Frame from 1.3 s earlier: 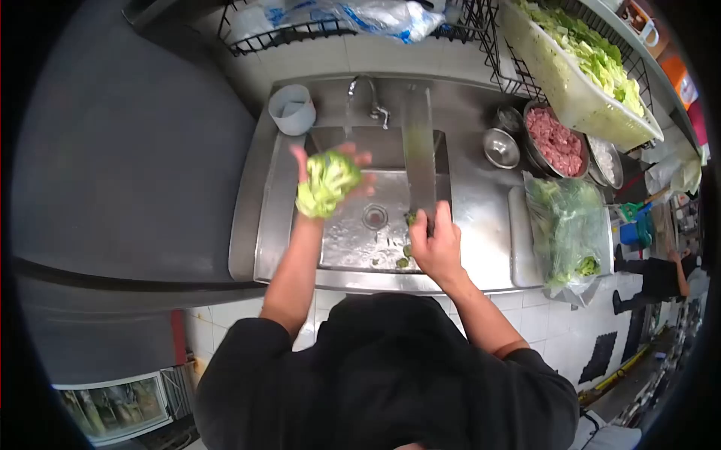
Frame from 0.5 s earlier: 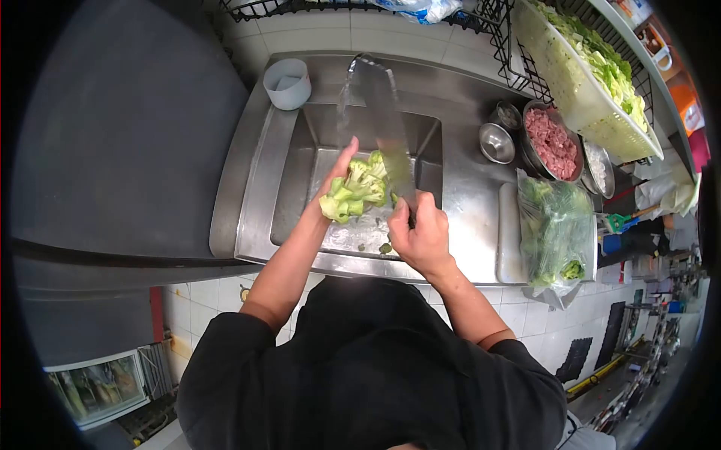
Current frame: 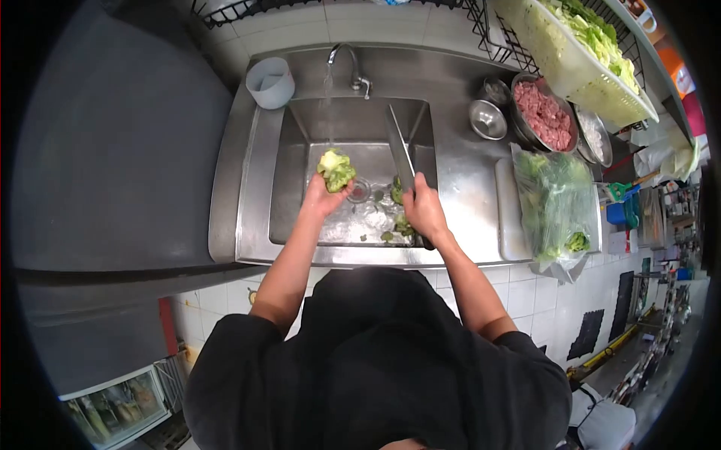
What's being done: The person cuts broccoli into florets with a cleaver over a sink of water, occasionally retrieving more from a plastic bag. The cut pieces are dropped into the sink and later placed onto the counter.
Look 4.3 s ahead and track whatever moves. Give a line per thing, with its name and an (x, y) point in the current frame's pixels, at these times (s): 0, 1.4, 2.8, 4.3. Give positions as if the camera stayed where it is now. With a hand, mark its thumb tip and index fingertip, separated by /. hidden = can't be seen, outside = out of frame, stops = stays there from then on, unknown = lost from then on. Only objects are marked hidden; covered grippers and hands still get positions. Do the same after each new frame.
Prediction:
steel cleaver: (401, 155) (490, 161) (334, 110) (399, 118)
partly trimmed broccoli head: (335, 170) (455, 169) (344, 137) (361, 156)
left hand: (319, 157)/(341, 161) (445, 142)/(460, 156) (341, 144)/(329, 117) (358, 164)/(365, 142)
right hand: (407, 192)/(414, 182) (495, 204)/(499, 196) (349, 168)/(367, 145) (385, 170)/(383, 155)

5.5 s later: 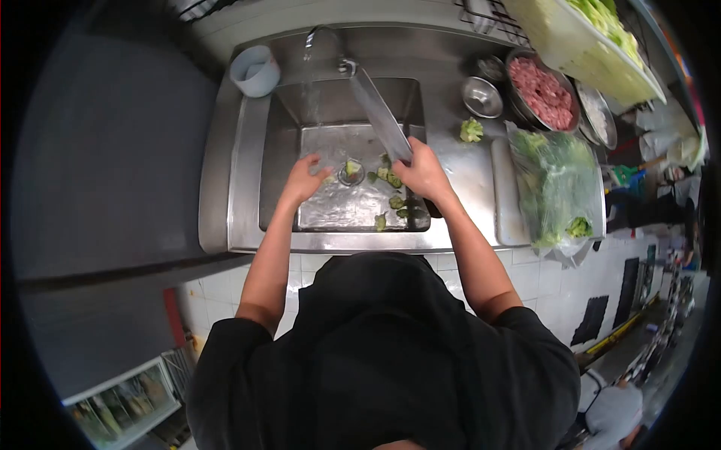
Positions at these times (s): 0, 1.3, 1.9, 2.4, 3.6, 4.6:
steel cleaver: (383, 118) (592, 251) (597, 163) (593, 171) (572, 199) (360, 92)
broccoli head: hidden hidden hidden (550, 181) (515, 182) (335, 144)
clear plastic bag of broccoli: (555, 189) (566, 191) (569, 195) (568, 191) (532, 183) (532, 183)
left hand: (327, 170)/(318, 156) (573, 196)/(571, 191) (584, 179)/(581, 181) (542, 163)/(536, 156) (503, 201)/(504, 162) (305, 147)/(345, 128)
right hand: (396, 163)/(400, 149) (580, 278)/(580, 278) (584, 186)/(587, 185) (585, 190)/(583, 188) (556, 223)/(556, 219) (363, 164)/(377, 156)

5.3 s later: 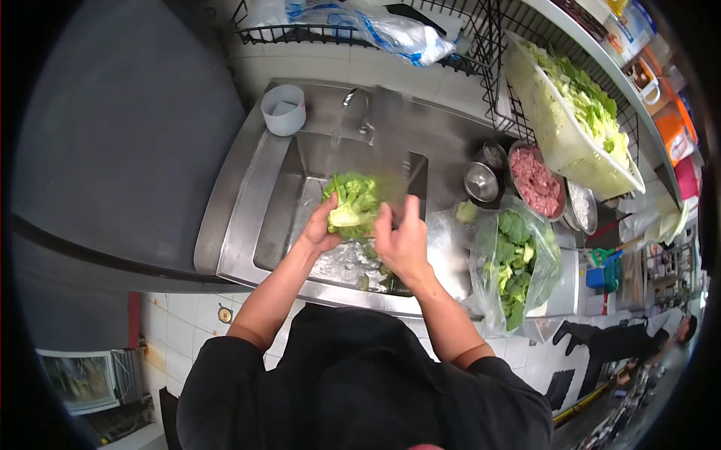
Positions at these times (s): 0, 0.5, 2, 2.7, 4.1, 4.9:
steel cleaver: (391, 152) (387, 147) (400, 163) (362, 157) (385, 166) (411, 172)
broccoli head: (353, 204) (352, 208) (350, 191) (359, 201) (343, 195) (310, 182)
left hand: (329, 192)/(355, 187) (326, 194)/(355, 190) (319, 182)/(351, 170) (338, 187)/(359, 176) (302, 183)/(340, 168) (252, 166)/(316, 150)
right hand: (380, 209)/(391, 201) (380, 201)/(390, 194) (377, 225)/(390, 219) (373, 210)/(384, 206) (378, 213)/(386, 210) (405, 222)/(411, 218)

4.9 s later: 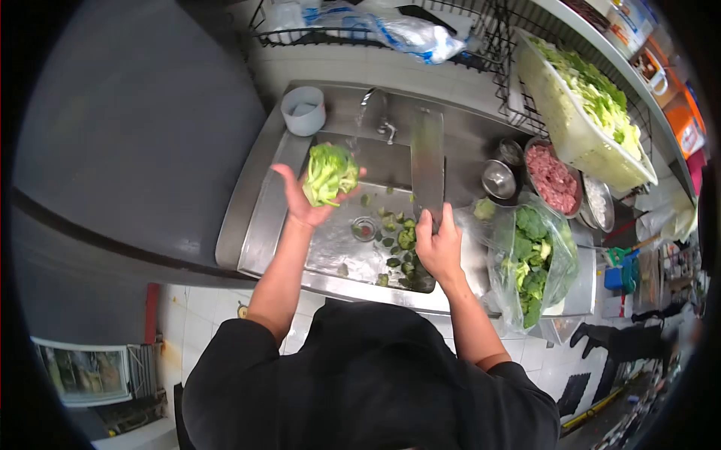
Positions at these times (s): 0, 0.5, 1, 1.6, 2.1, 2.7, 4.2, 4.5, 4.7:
steel cleaver: (427, 165) (437, 183) (372, 159) (387, 158) (383, 190) (394, 167) (463, 242) (470, 255) (475, 259)
broccoli head: (330, 174) (365, 196) (374, 202) (367, 203) (320, 215) (356, 216) (412, 235) (459, 237) (454, 234)
left hand: (275, 161)/(335, 146) (349, 166)/(364, 168) (350, 159)/(376, 170) (344, 161)/(369, 169) (307, 187)/(328, 194) (342, 169)/(372, 190) (403, 212)/(414, 226) (451, 220)/(456, 236) (452, 224)/(450, 236)
right hand: (422, 215)/(428, 210) (392, 244)/(402, 235) (392, 219)/(402, 213) (397, 218)/(406, 216) (396, 239)/(402, 236) (402, 231)/(408, 225) (463, 281)/(469, 275) (477, 295)/(483, 288) (483, 297)/(485, 292)

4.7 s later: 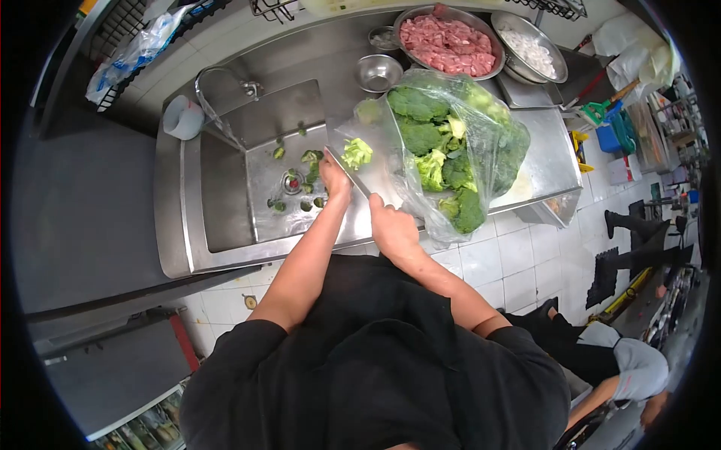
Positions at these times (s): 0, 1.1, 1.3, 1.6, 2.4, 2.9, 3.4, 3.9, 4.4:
steel cleaver: (350, 174) (207, 161) (192, 170) (187, 156) (174, 164) (259, 140) (510, 215) (522, 208) (252, 152)
broccoli head: (324, 157) (234, 163) (216, 167) (203, 174) (178, 176) hidden hidden hidden hidden
large broccoli head: (467, 209) (467, 209) (467, 209) (467, 209) (467, 209) (467, 209) (467, 191) (417, 125) (218, 173)
left hand: (325, 147)/(338, 158) (236, 173)/(232, 147) (217, 179)/(213, 154) (206, 185)/(205, 163) (181, 186)/(171, 167) (230, 166)/(222, 156) (454, 217)/(475, 220) (417, 156)/(425, 103) (195, 164)/(219, 146)
right hand: (381, 214)/(381, 207) (243, 194)/(234, 157) (222, 197)/(213, 163) (213, 187)/(209, 169) (191, 195)/(187, 172) (253, 185)/(271, 167) (466, 241)/(481, 230) (478, 239)/(488, 229) (262, 201)/(266, 192)

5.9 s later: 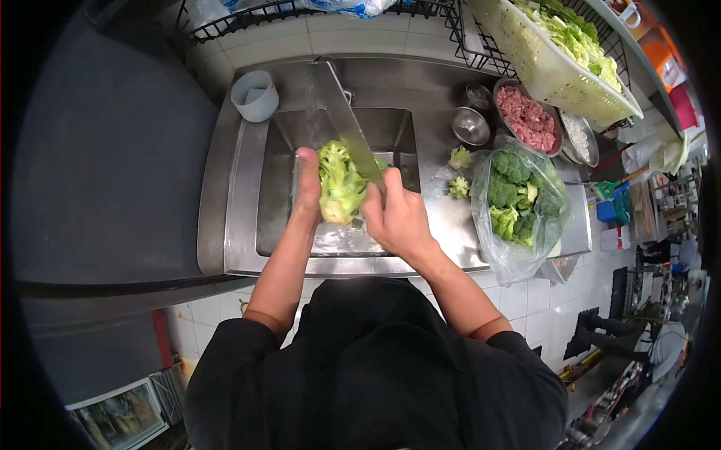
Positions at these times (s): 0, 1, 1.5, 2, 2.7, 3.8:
steel cleaver: (350, 129) (360, 133) (343, 134) (368, 116) (382, 121) (361, 122)
left hand: (290, 150)/(355, 151) (312, 134)/(346, 138) (326, 129)/(363, 148) (331, 141)/(358, 149) (323, 138)/(359, 145) (308, 133)/(344, 140)
right hand: (370, 191)/(378, 184) (365, 204)/(372, 191) (363, 201)/(369, 188) (372, 180)/(381, 169) (386, 181)/(392, 172) (367, 183)/(376, 172)

